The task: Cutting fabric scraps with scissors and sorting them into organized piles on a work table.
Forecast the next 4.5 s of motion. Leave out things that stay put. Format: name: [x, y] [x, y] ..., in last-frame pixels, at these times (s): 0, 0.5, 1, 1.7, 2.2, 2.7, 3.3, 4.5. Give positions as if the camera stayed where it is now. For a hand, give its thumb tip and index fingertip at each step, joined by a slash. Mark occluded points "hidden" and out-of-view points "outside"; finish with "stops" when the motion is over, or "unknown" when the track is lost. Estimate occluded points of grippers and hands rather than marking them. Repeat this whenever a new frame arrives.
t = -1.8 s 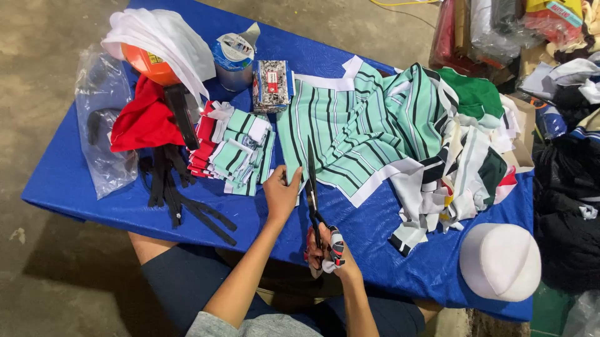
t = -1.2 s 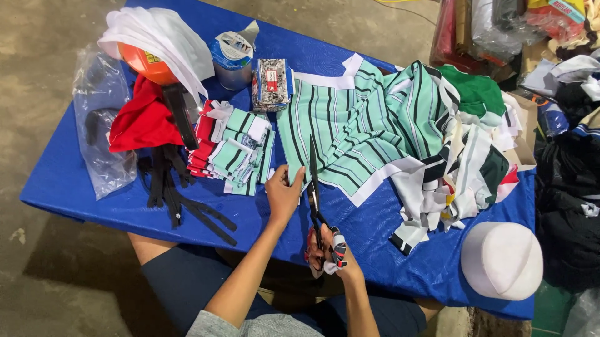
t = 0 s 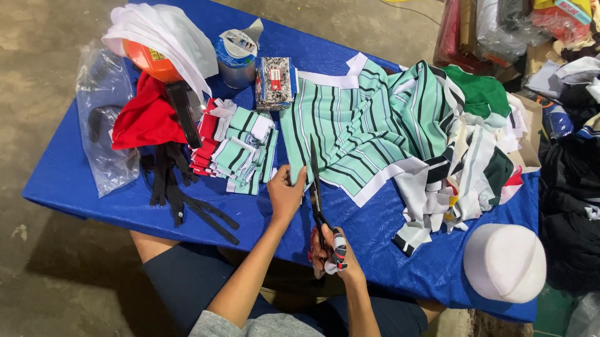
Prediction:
left hand: [304, 168]/[294, 184] [304, 170]/[295, 185] [304, 170]/[297, 184] [302, 175]/[302, 180] [303, 176]/[302, 182] [310, 155]/[308, 162] [307, 163]/[296, 173] [303, 162]/[299, 167]
right hand: [322, 225]/[318, 252] [324, 221]/[318, 247] [322, 223]/[319, 250] [326, 218]/[319, 241] [319, 245]/[313, 242] [327, 222]/[324, 247] [327, 220]/[321, 243] [321, 219]/[314, 242]

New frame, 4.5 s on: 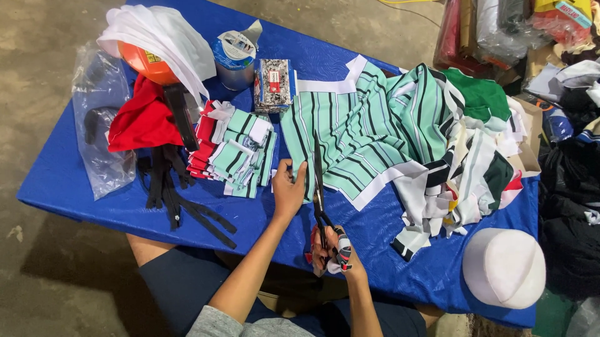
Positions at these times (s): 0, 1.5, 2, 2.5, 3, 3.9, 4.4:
left hand: [302, 164]/[298, 170] [304, 168]/[299, 171] [300, 167]/[299, 172] [304, 163]/[302, 167] [306, 167]/[302, 171] [306, 165]/[300, 156] [311, 163]/[307, 168]
right hand: [320, 223]/[312, 246] [313, 226]/[314, 246] [309, 231]/[312, 248] [327, 227]/[318, 246] [322, 227]/[315, 248] [326, 228]/[320, 251] [314, 227]/[306, 249]

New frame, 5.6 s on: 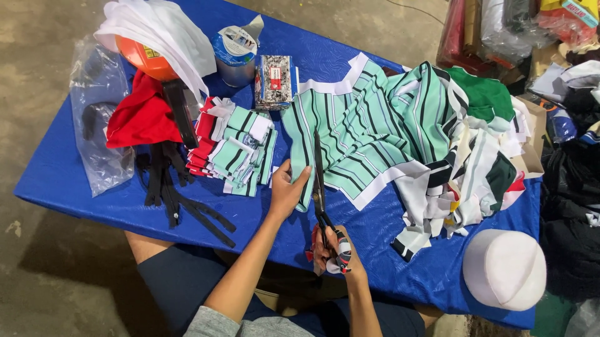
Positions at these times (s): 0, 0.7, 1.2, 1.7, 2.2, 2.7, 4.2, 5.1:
left hand: [306, 168]/[303, 172] [305, 163]/[290, 179] [305, 163]/[292, 179] [304, 163]/[305, 166] [310, 169]/[309, 168] [313, 169]/[294, 187] [311, 167]/[302, 184] [312, 167]/[302, 184]
right hand: [319, 231]/[308, 245] [326, 232]/[317, 247] [326, 230]/[317, 246] [326, 229]/[317, 248] [326, 232]/[316, 253] stops

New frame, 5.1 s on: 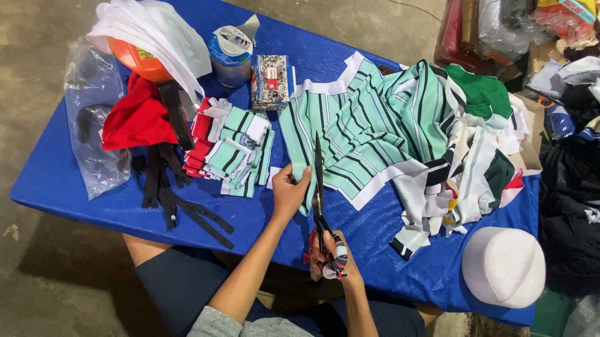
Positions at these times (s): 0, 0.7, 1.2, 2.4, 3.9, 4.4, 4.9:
left hand: [309, 167]/[300, 184] [307, 171]/[307, 177] [302, 169]/[305, 174] [292, 165]/[291, 181] [294, 167]/[296, 172] stops
right hand: [323, 232]/[316, 254] [314, 245]/[312, 253] [324, 233]/[319, 255] [315, 230]/[309, 250] stops

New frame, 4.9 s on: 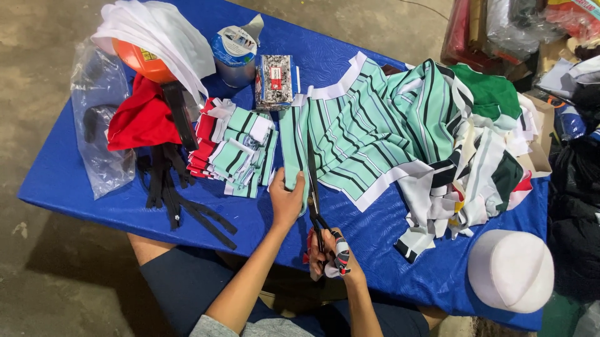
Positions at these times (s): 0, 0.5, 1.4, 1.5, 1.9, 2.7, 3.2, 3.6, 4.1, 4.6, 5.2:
black scissors with cloth-wrapped handles: [315, 207] [316, 207] [332, 232] [346, 237] [368, 132] [399, 165] [403, 139] [398, 123] [364, 184] [323, 237] [310, 211]
large mint green striped fabric: [372, 129] [372, 129] [371, 132] [372, 134] [374, 132] [374, 135] [375, 139] [376, 134] [378, 136] [374, 142] [370, 144]
left hand: [300, 172]/[301, 176] [300, 172]/[301, 176] [294, 176]/[282, 167] [295, 179]/[278, 197] [309, 148]/[306, 120] [350, 138]/[343, 116] [340, 131]/[341, 110] [336, 128]/[334, 104] [299, 165]/[286, 155] [296, 152]/[290, 150] [294, 155]/[293, 157]
right hand: [322, 232]/[315, 253] [321, 231]/[316, 254] [350, 261]/[361, 284] [373, 272]/[375, 295] [389, 152]/[362, 173] [379, 201]/[371, 189] [393, 154]/[364, 161] [358, 155]/[363, 146] [377, 200]/[356, 219] [325, 248]/[313, 274] [309, 231]/[284, 245]

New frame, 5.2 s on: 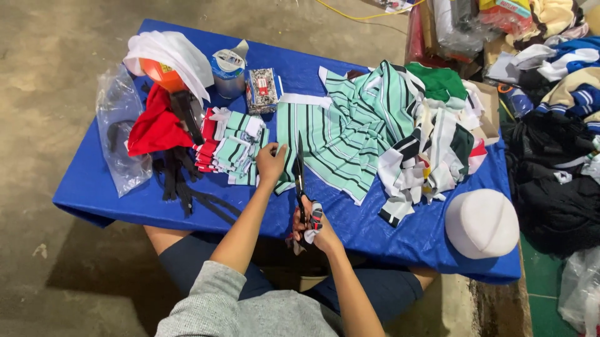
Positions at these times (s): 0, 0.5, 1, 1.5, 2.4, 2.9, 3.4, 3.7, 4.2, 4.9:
black scissors with cloth-wrapped handles: [301, 185] [300, 179] [300, 180] [299, 179] [297, 177] [298, 173] [298, 170] [298, 168] [298, 163] [298, 162]
right hand: [302, 202]/[282, 218] [297, 187]/[293, 211] [293, 187]/[291, 213] [291, 187]/[291, 213] [293, 184]/[292, 211] [292, 182]/[291, 209] [292, 178]/[292, 205] [290, 176]/[292, 203] [290, 171]/[293, 199] [289, 169]/[294, 196]

